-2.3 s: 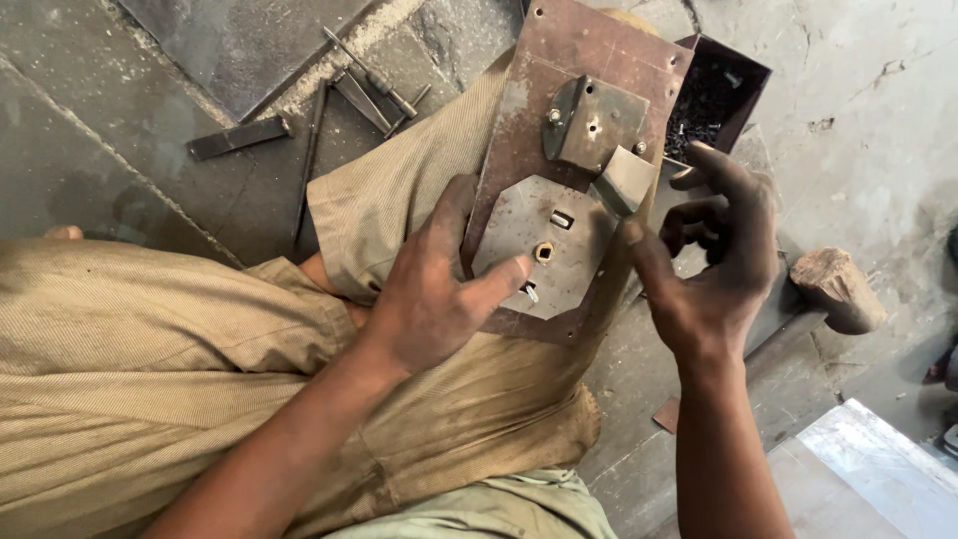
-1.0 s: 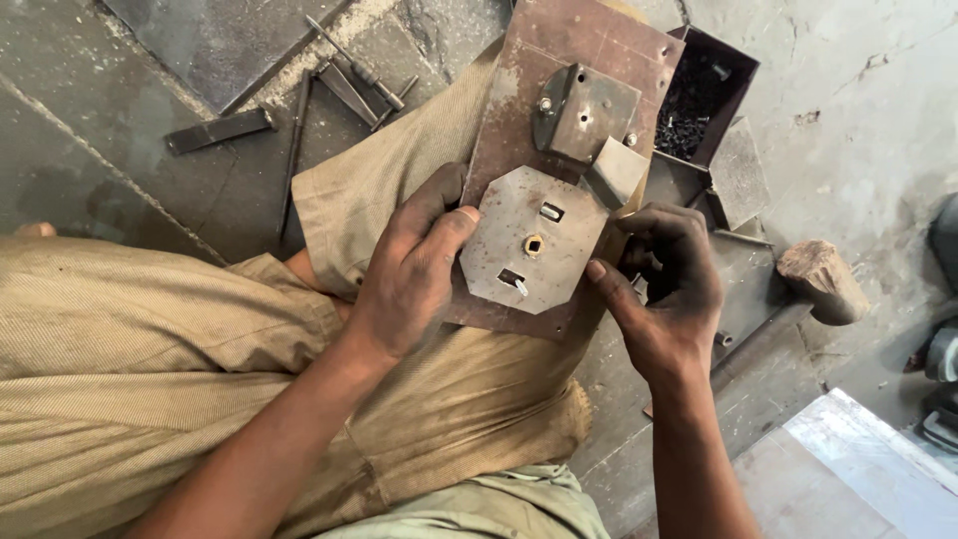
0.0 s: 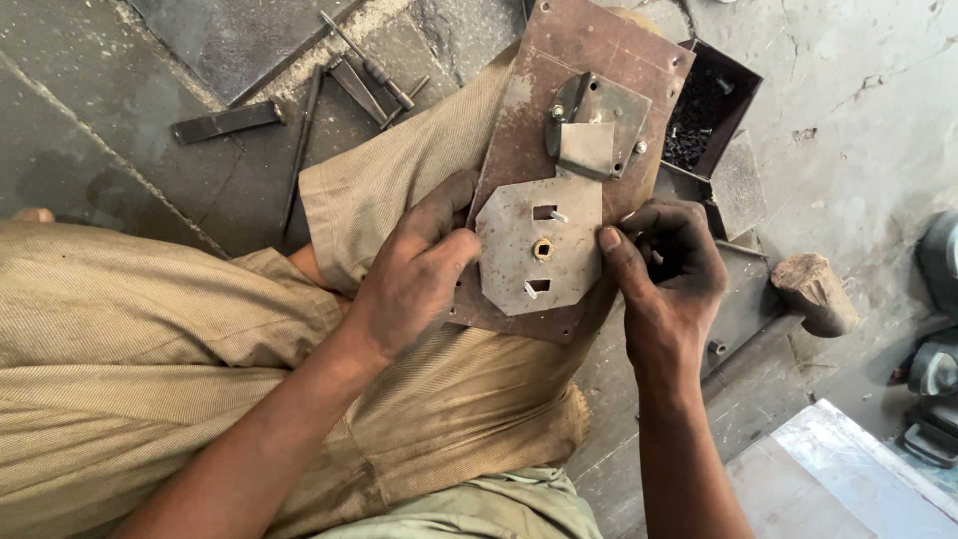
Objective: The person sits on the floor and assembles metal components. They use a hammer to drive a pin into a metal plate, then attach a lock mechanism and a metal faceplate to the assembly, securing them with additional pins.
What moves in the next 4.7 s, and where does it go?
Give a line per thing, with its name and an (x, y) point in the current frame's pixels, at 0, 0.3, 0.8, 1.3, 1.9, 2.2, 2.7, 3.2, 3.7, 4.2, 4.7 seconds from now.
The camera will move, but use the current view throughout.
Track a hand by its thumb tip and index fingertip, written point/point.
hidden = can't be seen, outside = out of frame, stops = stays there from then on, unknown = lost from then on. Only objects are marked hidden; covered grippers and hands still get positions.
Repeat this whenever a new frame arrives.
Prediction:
rusty rectangular lock base plate: (572, 168) (566, 166) (570, 165) (547, 166) (545, 176) (548, 171) (540, 169) (331, 40) outside outside outside
octagonal metal plate with bent tab: (542, 244) (541, 241) (546, 238) (539, 239) (542, 250) (542, 245) (538, 245) (414, 90) outside outside outside
left hand: (470, 241)/(503, 191) (481, 215)/(479, 171) (483, 201)/(482, 173) (485, 187)/(510, 193) (495, 203)/(511, 200) (495, 198)/(514, 198) (472, 183)/(489, 192) (342, 27)/(368, 40) (84, 1)/outside outside outside
right hand: (605, 235)/(629, 229) (596, 262)/(627, 237) (603, 250)/(629, 234) (614, 247)/(641, 229) (612, 223)/(654, 185) (610, 220)/(662, 174) (608, 207)/(645, 165) (482, 13)/outside outside outside outside

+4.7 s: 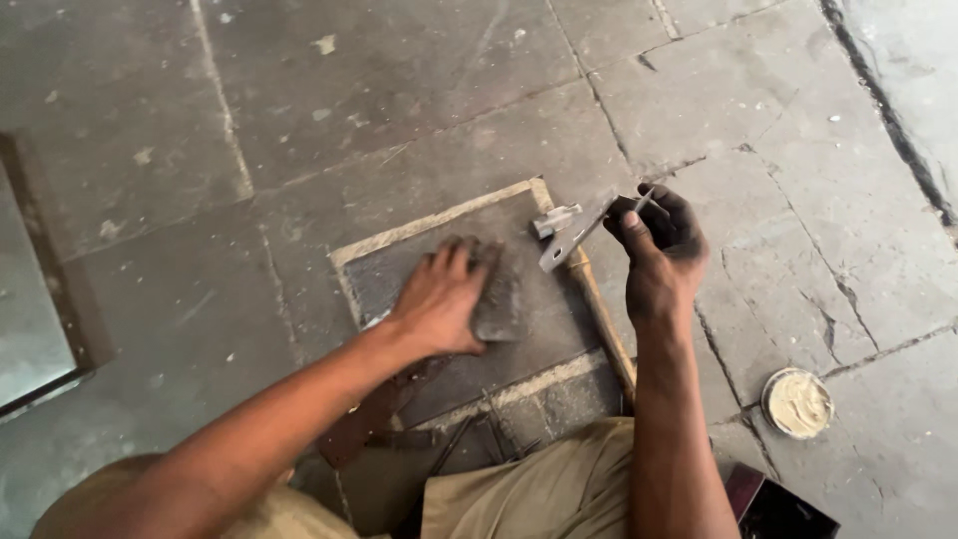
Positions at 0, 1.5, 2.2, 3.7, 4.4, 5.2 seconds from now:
octagonal metal plate with bent tab: (581, 231) (450, 338) stops
steel anvil block: (494, 296) (453, 324) stops
wooden-handled steel hammer: (593, 299) (759, 286) (773, 305) (820, 469) (752, 314) (588, 349)
flat steel chisel: (401, 439) hidden (481, 281) (464, 289) (442, 276) (410, 277)
left hand: (485, 358)/(488, 238) (411, 425)/(404, 412) (497, 291)/(495, 277) (486, 292)/(490, 274) (491, 280)/(476, 267) (468, 271)/(455, 267)
right hand: (625, 215)/(641, 189) (747, 271)/(768, 262) (706, 381)/(717, 394) (790, 449)/(755, 439) (664, 432)/(676, 425) (570, 425)/(596, 415)

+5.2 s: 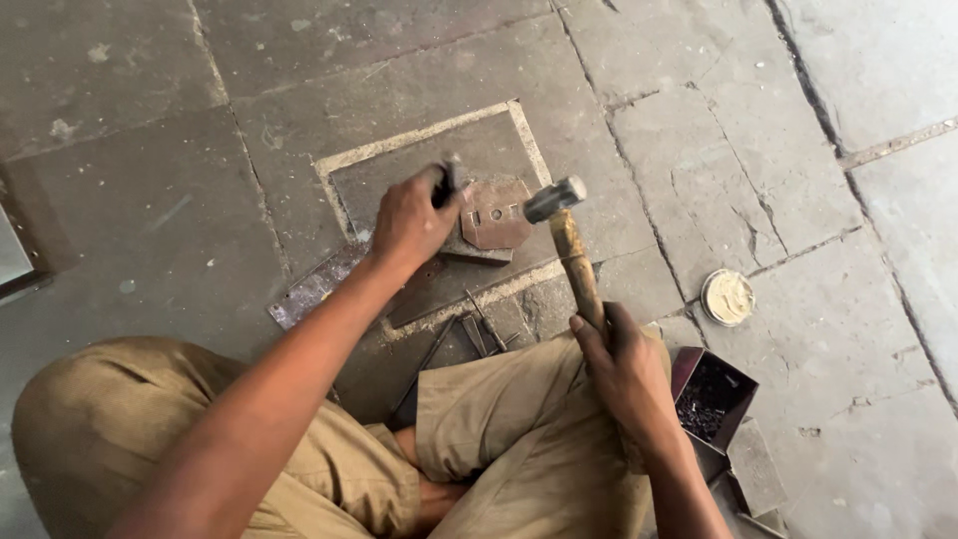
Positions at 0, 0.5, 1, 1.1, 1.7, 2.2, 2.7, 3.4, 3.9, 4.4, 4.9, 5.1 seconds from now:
rusty rectangular lock base plate: (337, 287) (337, 287) (337, 287) (337, 287) (356, 298) (473, 328) (500, 322) (495, 302) (494, 303) stops
octagonal metal plate with bent tab: (497, 214) (497, 214) (497, 214) (477, 227) outside (38, 224) (484, 362) (476, 296) (473, 297) (467, 317) stops
wooden-handled steel hammer: (576, 269) (563, 226) (552, 231) (586, 213) (615, 238) stops
flat steel chisel: (452, 175) (432, 358) (432, 358) (432, 358) (432, 358) hidden hidden hidden hidden hidden hidden hidden
left hand: (469, 199)/(453, 198) (481, 269)/(476, 188) (483, 269)/(474, 196) (486, 261)/(479, 199) (205, 162)/(223, 144) (245, 206)/(254, 182) (476, 360)/(468, 343) (479, 336)/(455, 327) (477, 334)/(452, 311) (483, 328)/(470, 334) (491, 346)/(473, 337) (488, 340)/(470, 345)
right hand: (576, 322)/(593, 317) (592, 278)/(593, 222) (579, 269)/(565, 229) (602, 256)/(597, 219) (376, 301)/(406, 256) (477, 310)/(476, 259) (549, 294)/(547, 269) (535, 322)/(542, 312) (526, 320)/(543, 314) (529, 329)/(535, 280) (525, 316)/(542, 279) (531, 333)/(534, 276)

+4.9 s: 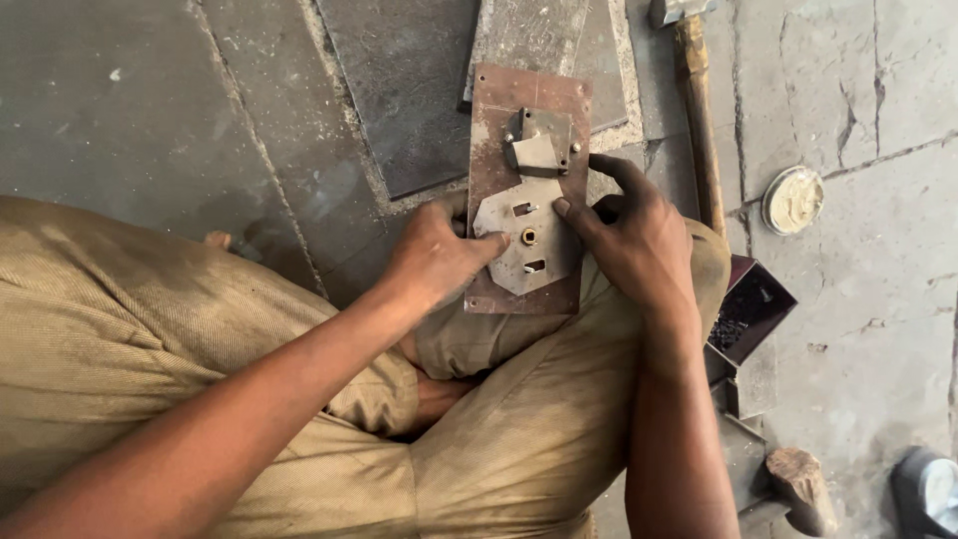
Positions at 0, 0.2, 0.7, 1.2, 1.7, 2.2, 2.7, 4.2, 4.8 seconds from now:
rusty rectangular lock base plate: (527, 189) (522, 189) (525, 192) (522, 194) (519, 192) (520, 191) (518, 190) (416, 103) (385, 99)
octagonal metal plate with bent tab: (527, 235) (524, 235) (526, 236) (524, 237) (522, 237) (523, 236) (522, 235) (404, 138) (349, 132)
left hand: (508, 237)/(484, 215) (505, 227)/(478, 223) (507, 247)/(493, 225) (502, 234)/(481, 232) (493, 243)/(491, 236) (487, 237)/(493, 243) (486, 235)/(494, 246) (365, 69)/(347, 67) (329, 64)/(324, 65)
right hand: (563, 208)/(599, 160) (566, 233)/(591, 153) (563, 214)/(605, 146) (562, 211)/(599, 149) (568, 209)/(595, 147) (572, 210)/(592, 147) (565, 208)/(588, 145) (489, 89)/(486, 73) (425, 71)/(419, 59)

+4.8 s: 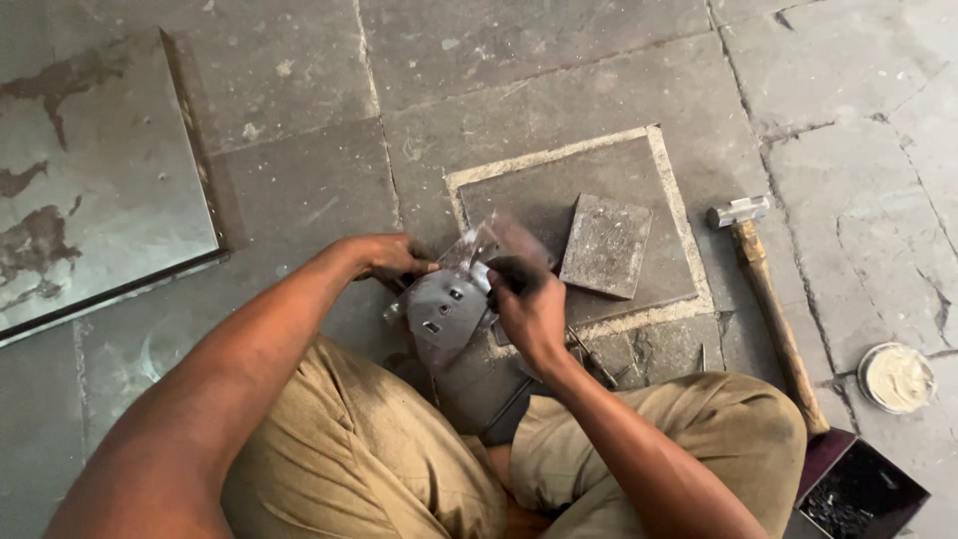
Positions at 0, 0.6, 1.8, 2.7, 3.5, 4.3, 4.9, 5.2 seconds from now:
rusty rectangular lock base plate: (472, 287) (462, 279) (483, 258) stops
octagonal metal plate with bent tab: (446, 308) (443, 297) (608, 258) stops
wooden-handled steel hammer: (768, 299) (768, 299) (726, 246) (934, 332) outside (807, 333) (957, 341) (680, 345)
flat steel chisel: (594, 368) (594, 368) (578, 394) (637, 228) (645, 229) (649, 247) (641, 232) (602, 198)
left hand: (437, 268)/(433, 269) (436, 257)/(416, 254) (553, 392)/(557, 382) (626, 251)/(633, 225) (630, 251)/(638, 232) (631, 256)/(637, 245) (620, 249)/(623, 232) (607, 228)/(606, 206)
right hand: (494, 271)/(491, 264) (485, 265)/(484, 258) (747, 296)/(771, 282) (835, 373)/(869, 361) (699, 346)/(720, 340) (731, 390)/(756, 383) (779, 405)/(806, 405) (677, 414)/(702, 407)

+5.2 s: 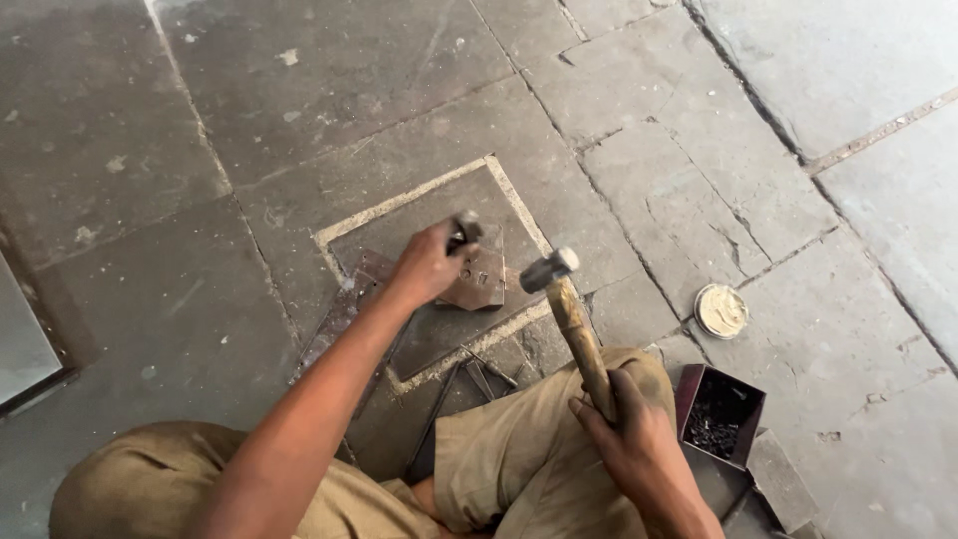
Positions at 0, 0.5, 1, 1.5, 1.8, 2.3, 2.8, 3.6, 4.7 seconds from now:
rusty rectangular lock base plate: (347, 307) (347, 307) (347, 307) (347, 307) (347, 307) (347, 307) (347, 307) (347, 307) (373, 441)
octagonal metal plate with bent tab: (477, 279) (477, 279) (477, 279) (477, 279) (477, 279) (477, 279) (477, 279) (433, 292) (433, 442)
wooden-handled steel hammer: (576, 337) (796, 240) (553, 291) (636, 266) (653, 233) (586, 282) (545, 270) (596, 272) (596, 272)
flat steel chisel: (464, 231) (465, 247) (482, 255) (471, 243) (474, 249) (475, 297) (465, 334) stops
left hand: (481, 254)/(475, 235) (483, 267)/(462, 255) (487, 270)/(477, 253) (488, 262)/(472, 243) (489, 266)/(474, 248) (468, 313)/(467, 296) (455, 313)/(462, 240) (397, 283)/(384, 293) (403, 437)/(389, 447)
right hand: (580, 399)/(599, 385) (700, 345)/(730, 321) (573, 352)/(601, 342) (623, 353)/(653, 341) (606, 329)/(641, 314) (597, 340)/(614, 315) (571, 304)/(555, 262) (477, 279)/(476, 277) (441, 408)/(444, 382)

